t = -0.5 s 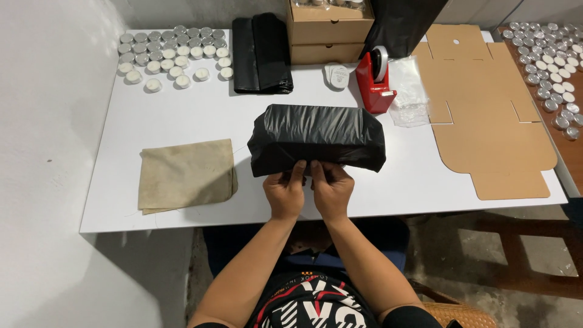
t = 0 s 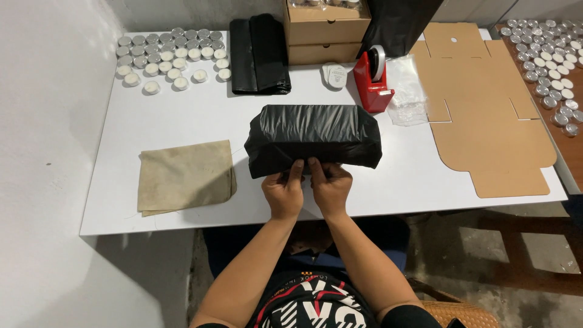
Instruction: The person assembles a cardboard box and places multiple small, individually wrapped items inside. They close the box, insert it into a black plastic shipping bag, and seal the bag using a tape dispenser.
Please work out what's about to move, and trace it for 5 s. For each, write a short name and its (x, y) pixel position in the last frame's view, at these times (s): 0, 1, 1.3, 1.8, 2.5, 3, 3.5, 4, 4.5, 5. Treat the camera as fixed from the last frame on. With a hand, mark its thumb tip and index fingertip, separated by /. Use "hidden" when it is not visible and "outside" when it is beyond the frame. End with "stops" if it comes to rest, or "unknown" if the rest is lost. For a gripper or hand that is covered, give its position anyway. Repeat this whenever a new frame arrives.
box wrapped in black plastic bag: (312, 141) (307, 137) (300, 129) (300, 147) (296, 154) (297, 154) stops
left hand: (300, 162)/(299, 164) (275, 164)/(224, 99) (271, 149)/(262, 92) (265, 177)/(279, 174) (298, 147)/(290, 121) (290, 139)/(271, 115) (263, 133)/(255, 119) (265, 130)/(262, 117) (260, 161)/(253, 148) (261, 203)/(262, 186)
right hand: (314, 158)/(312, 174) (362, 148)/(378, 98) (337, 148)/(332, 83) (339, 175)/(338, 166) (296, 148)/(303, 124) (302, 143)/(321, 118) (323, 134)/(332, 115) (329, 131)/(327, 118) (367, 150)/(354, 137) (340, 193)/(341, 178)

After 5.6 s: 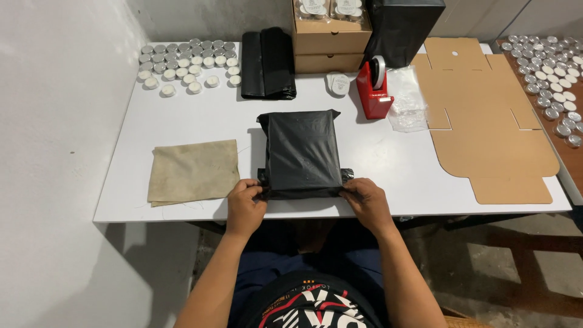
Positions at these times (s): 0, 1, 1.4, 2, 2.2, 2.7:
left hand: (260, 198)/(263, 191) (268, 200)/(262, 182) (271, 198)/(272, 186) (274, 201)/(269, 187) (277, 203)/(262, 180) (242, 180)/(215, 160)
right hand: (344, 193)/(344, 188) (341, 198)/(344, 185) (341, 195)/(343, 189) (343, 195)/(347, 188) (344, 197)/(353, 183) (360, 184)/(372, 167)

